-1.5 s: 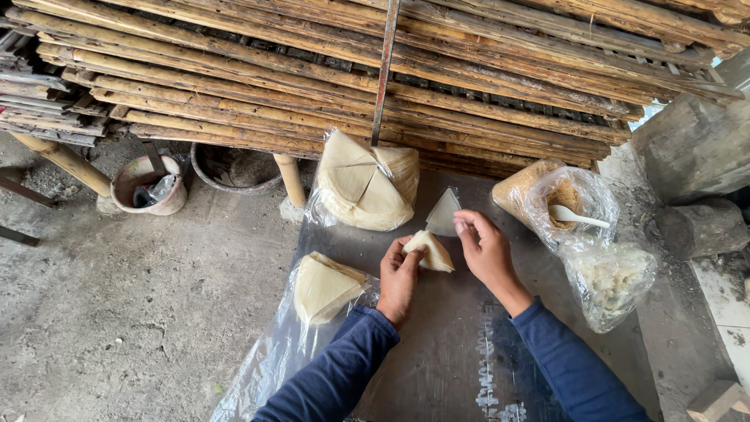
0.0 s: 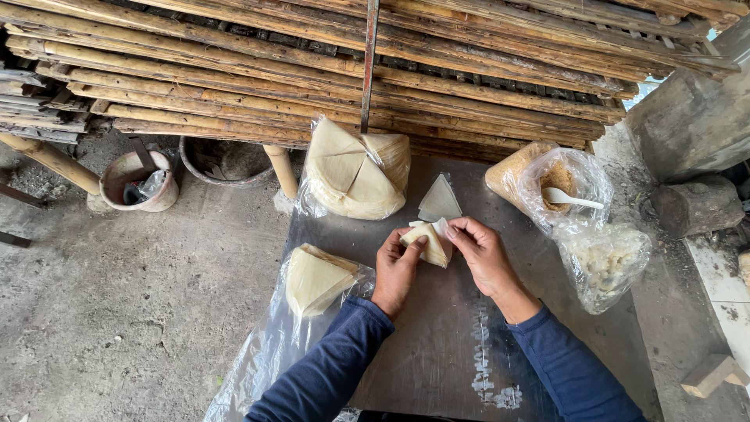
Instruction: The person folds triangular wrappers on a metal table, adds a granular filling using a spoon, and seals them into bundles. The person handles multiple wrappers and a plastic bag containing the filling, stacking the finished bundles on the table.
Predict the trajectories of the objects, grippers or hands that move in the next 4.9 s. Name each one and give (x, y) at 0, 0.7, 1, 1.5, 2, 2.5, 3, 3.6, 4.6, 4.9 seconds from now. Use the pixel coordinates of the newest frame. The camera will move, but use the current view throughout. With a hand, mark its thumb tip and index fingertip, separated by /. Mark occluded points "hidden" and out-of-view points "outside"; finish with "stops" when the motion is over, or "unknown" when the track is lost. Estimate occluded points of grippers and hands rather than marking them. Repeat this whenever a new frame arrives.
small stack of triangular wrappers: (429, 244) (432, 251) (431, 255) (429, 256) (431, 255) (437, 247) (433, 249) (433, 252) (467, 307) (467, 308)
thin triangular wrapper: (442, 229) (479, 182) (440, 207) (439, 206) (437, 210) (441, 207) (441, 207) (441, 207) hidden hidden
thin triangular wrapper: hidden hidden hidden hidden hidden hidden hidden (447, 245) (438, 214) (438, 215)
left hand: (422, 239)/(423, 232) (422, 245)/(425, 241) (425, 248)/(426, 244) (425, 250)/(425, 245) (424, 248)/(425, 244) (430, 246)/(432, 236) (439, 248)/(434, 240) (440, 249)/(434, 240) (472, 305)/(473, 291) (473, 309)/(474, 295)
right hand: (449, 231)/(443, 229) (487, 173)/(486, 172) (458, 196)/(454, 190) (448, 232)/(437, 219) (450, 233)/(441, 215) (447, 248)/(444, 234) (446, 255)/(448, 248) (453, 246)/(448, 244) (441, 237)/(436, 224) (438, 242)/(435, 229)

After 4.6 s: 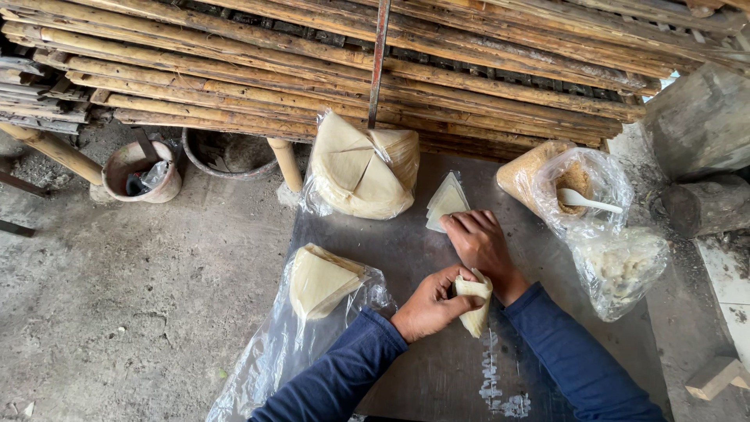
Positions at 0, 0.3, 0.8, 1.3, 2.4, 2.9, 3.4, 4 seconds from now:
small stack of triangular wrappers: (473, 302) (474, 304) (473, 300) (453, 250) (463, 284) (469, 317) (467, 323) (467, 263)
thin triangular wrapper: hidden hidden hidden hidden (486, 232) (443, 215) (445, 213) (449, 218)
left hand: (479, 301)/(480, 287) (479, 305)/(481, 291) (474, 297)/(476, 285) (449, 246)/(454, 238) (470, 279)/(469, 268) (478, 317)/(487, 304) (477, 324)/(487, 312) (460, 255)/(464, 248)
right hand: (449, 231)/(444, 218) (446, 237)/(443, 224) (446, 237)/(441, 222) (468, 259)/(471, 237) (495, 221)/(490, 219) (456, 221)/(450, 211) (448, 237)/(441, 223) (505, 218)/(503, 204)

